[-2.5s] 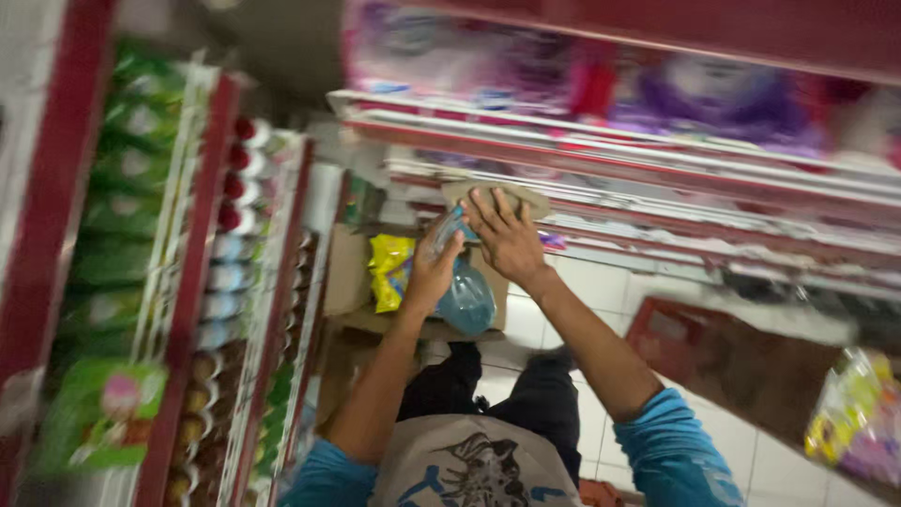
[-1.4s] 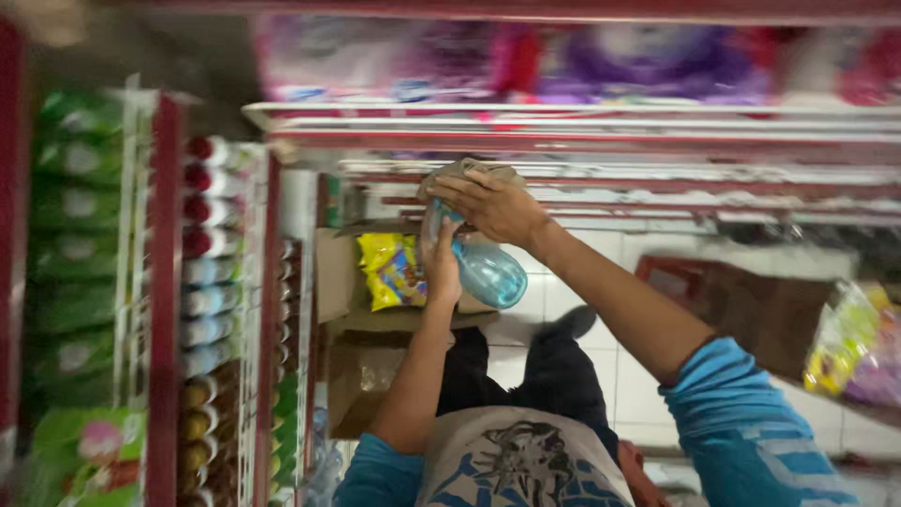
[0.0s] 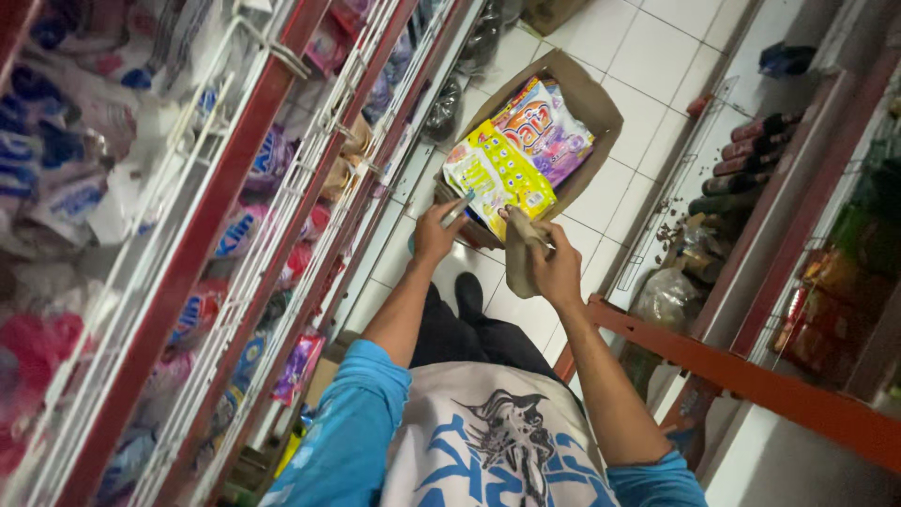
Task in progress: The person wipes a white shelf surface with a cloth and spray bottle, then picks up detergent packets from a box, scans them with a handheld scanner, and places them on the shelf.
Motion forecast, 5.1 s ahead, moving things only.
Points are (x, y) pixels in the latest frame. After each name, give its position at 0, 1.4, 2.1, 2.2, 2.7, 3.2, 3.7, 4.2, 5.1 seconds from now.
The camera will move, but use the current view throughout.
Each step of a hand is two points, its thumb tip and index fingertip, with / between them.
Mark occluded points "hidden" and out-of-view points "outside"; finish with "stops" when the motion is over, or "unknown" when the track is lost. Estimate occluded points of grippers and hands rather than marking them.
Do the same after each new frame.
plain tan cloth: (521, 256) (504, 214) (454, 240) (447, 243) (412, 261) stops
green checked cloth: hidden hidden hidden hidden hidden (505, 187) (518, 181) (399, 221) outside
black handheld scanner: hidden hidden hidden hidden (477, 227) (494, 201) (464, 194) hidden hidden
yellow Daia detergent packet: (496, 177) (496, 177) (484, 204) (488, 194) (542, 157) stops
left hand: (466, 218)/(458, 200) (486, 217)/(484, 193) (475, 230)/(471, 210) (470, 228)/(467, 207) (471, 230)/(467, 218) (479, 230)/(467, 209) (475, 207)/(438, 191) (371, 227)/(356, 215) (33, 298)/outside
right hand: (532, 243)/(537, 224) (518, 227)/(531, 223) (514, 210)/(524, 210) (522, 194)/(528, 190) (479, 247)/(493, 202) (492, 221)/(506, 193) (509, 199)/(519, 187) (412, 230)/(405, 204) (4, 80)/outside

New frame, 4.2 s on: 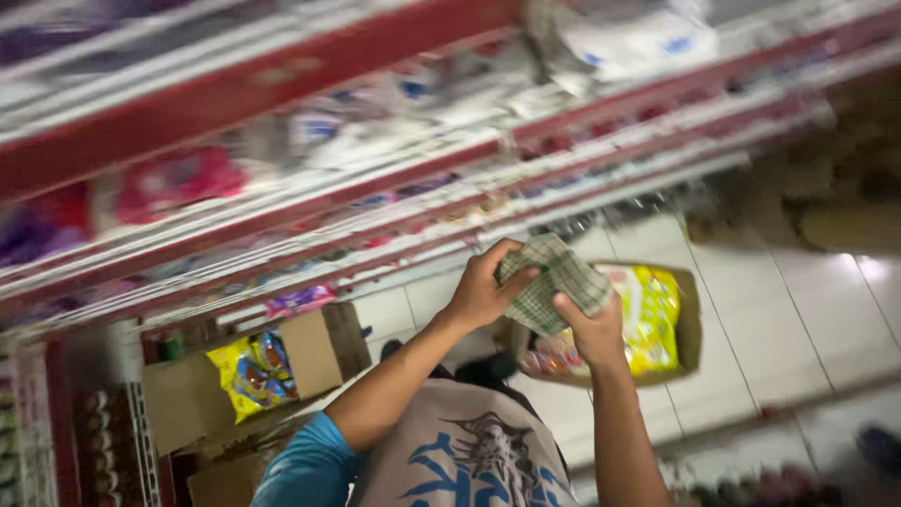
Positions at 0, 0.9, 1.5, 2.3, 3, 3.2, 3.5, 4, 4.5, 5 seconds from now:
green checked cloth: (553, 283) (573, 45) (373, 53) outside outside outside outside outside outside (56, 269)
left hand: (537, 273)/(529, 256) (396, 172)/(368, 88) (249, 188)/(213, 141) outside outside outside outside outside (17, 364)/outside (100, 320)/(84, 304)
right hand: (553, 296)/(561, 274) (513, 69)/outside (298, 135)/(347, 35) outside outside outside outside outside (31, 360)/outside (84, 320)/outside

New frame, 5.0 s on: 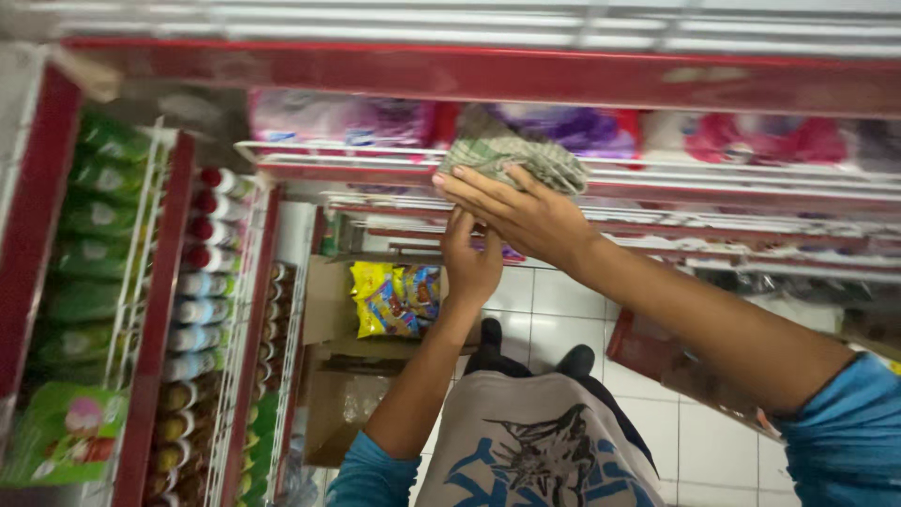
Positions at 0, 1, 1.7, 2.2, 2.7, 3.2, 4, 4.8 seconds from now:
green checked cloth: (514, 159) outside outside (857, 260) (828, 261) (764, 249) (640, 221) (534, 225)
left hand: (495, 217)/(491, 197) (837, 259)/(874, 230) (860, 263)/outside (757, 293)/(792, 239) (734, 294)/(783, 246) (682, 295)/(726, 249) (610, 260)/(608, 227) (487, 228)/(484, 222)
right hand: (484, 211)/(437, 186) (886, 228)/outside (898, 232)/outside (822, 256)/(866, 251) (769, 257)/(822, 249) (702, 251)/(747, 238) (597, 245)/(612, 221) (495, 264)/(491, 224)

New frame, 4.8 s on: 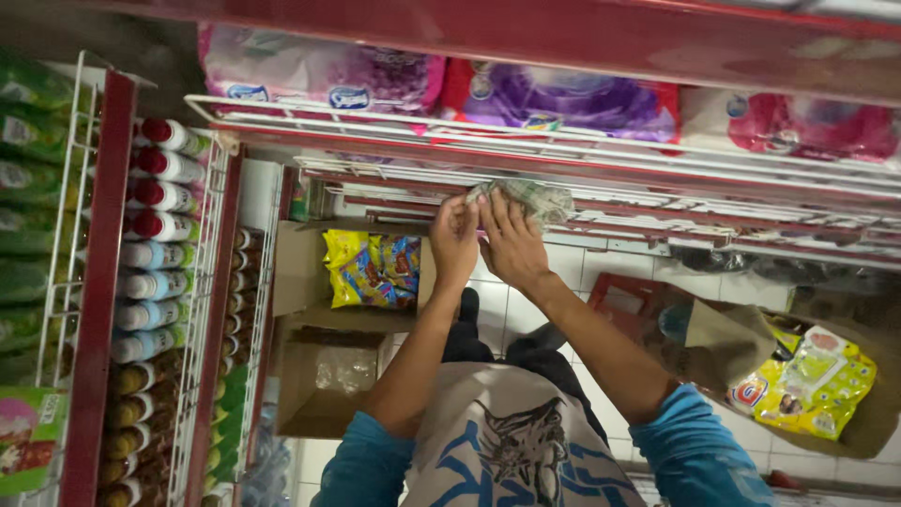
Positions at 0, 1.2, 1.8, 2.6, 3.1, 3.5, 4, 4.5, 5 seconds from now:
green checked cloth: (527, 203) (499, 190) (690, 402) (780, 471) (747, 421) (731, 426) (722, 419) (798, 434) (823, 452)
yellow Daia detergent packet: (818, 383) (818, 383) (818, 383) (818, 383) (818, 383) (775, 400) (811, 408) (888, 390) outside
left hand: (476, 204)/(473, 198) (457, 203)/(455, 202) (691, 373)/(683, 357) (770, 419)/(789, 422) (731, 370)/(744, 352) (730, 357)/(723, 345) (766, 372)/(754, 369) (806, 344)/(792, 342) outside
right hand: (484, 244)/(480, 200) (482, 235)/(463, 195) (702, 391)/(721, 372) (800, 474)/(800, 470) (705, 423)/(717, 421) (699, 428)/(706, 428) (693, 423)/(696, 421) (780, 432)/(797, 442) (854, 436)/(871, 423)

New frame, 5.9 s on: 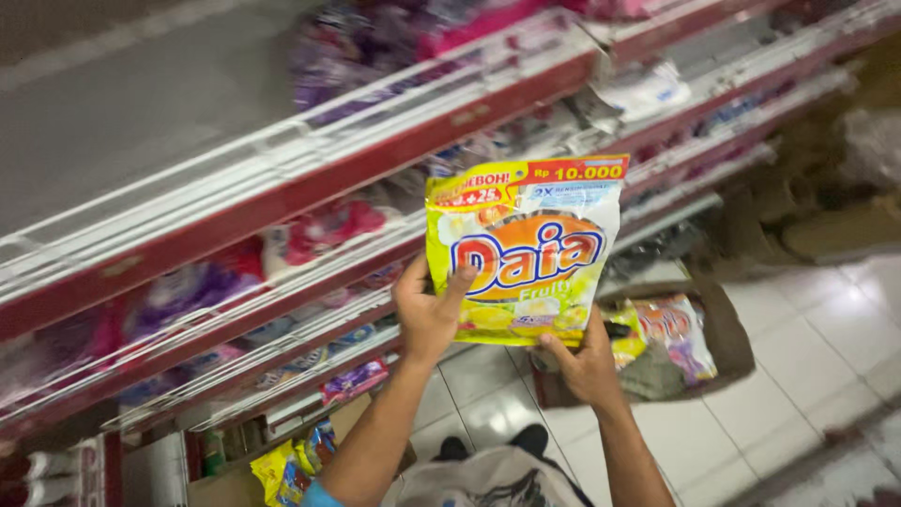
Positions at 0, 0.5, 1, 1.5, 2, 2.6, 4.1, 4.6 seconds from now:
black handheld scanner: (617, 331) (617, 331) hidden hidden hidden hidden (558, 340) (637, 321)
yellow Daia detergent packet: (522, 252) (257, 193) (121, 160) (82, 64) (95, 40) (140, 39) hidden hidden
yellow Daia detergent packet: (624, 335) (624, 335) (624, 335) (624, 335) (624, 335) (624, 335) (624, 335) (572, 332)
left hand: (470, 266)/(464, 250) (237, 256)/(154, 193) (154, 226)/(82, 169) (122, 169)/(100, 146) (161, 146)/(129, 137) (254, 162)/(226, 134) (539, 364)/(550, 340) (544, 348)/(552, 324)
right hand: (541, 337)/(560, 304) (416, 248)/(429, 205) (312, 180)/(319, 105) (259, 108)/(251, 93) (237, 114)/(259, 98) (299, 117)/(295, 91) (548, 346)/(572, 327) (614, 344)/(644, 350)

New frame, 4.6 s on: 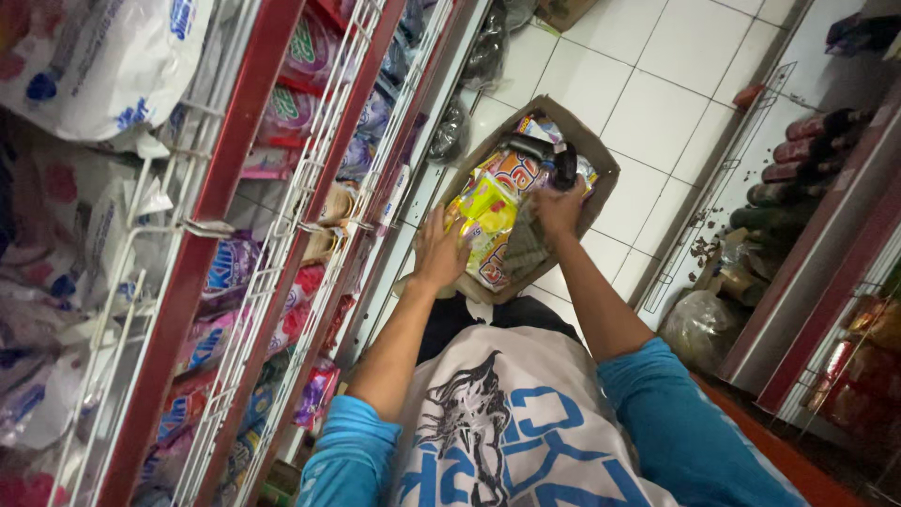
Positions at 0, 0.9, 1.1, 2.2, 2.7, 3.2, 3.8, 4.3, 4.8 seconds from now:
green checked cloth: (525, 249) (525, 249) (517, 237) (315, 340) (329, 337) (399, 274) (434, 319) (453, 277) (450, 245)
yellow Daia detergent packet: (486, 214) (485, 209) (484, 213) (442, 235) (437, 239) (450, 236) (465, 199) (456, 212) (449, 206)
left hand: (469, 246)/(463, 214) (469, 240)/(459, 209) (469, 232)/(441, 189) (437, 226)/(439, 207) (449, 224)/(462, 200) (429, 227)/(452, 199) (475, 221)/(461, 186) (411, 218)/(454, 195) (391, 217)/(431, 195)
right hand: (537, 186)/(571, 170) (517, 221)/(529, 220) (525, 216)/(533, 214) (471, 248)/(470, 231) (451, 221)/(459, 174) (491, 216)/(491, 165) (476, 228)/(482, 179) (520, 210)/(509, 187) (480, 272)/(462, 239)

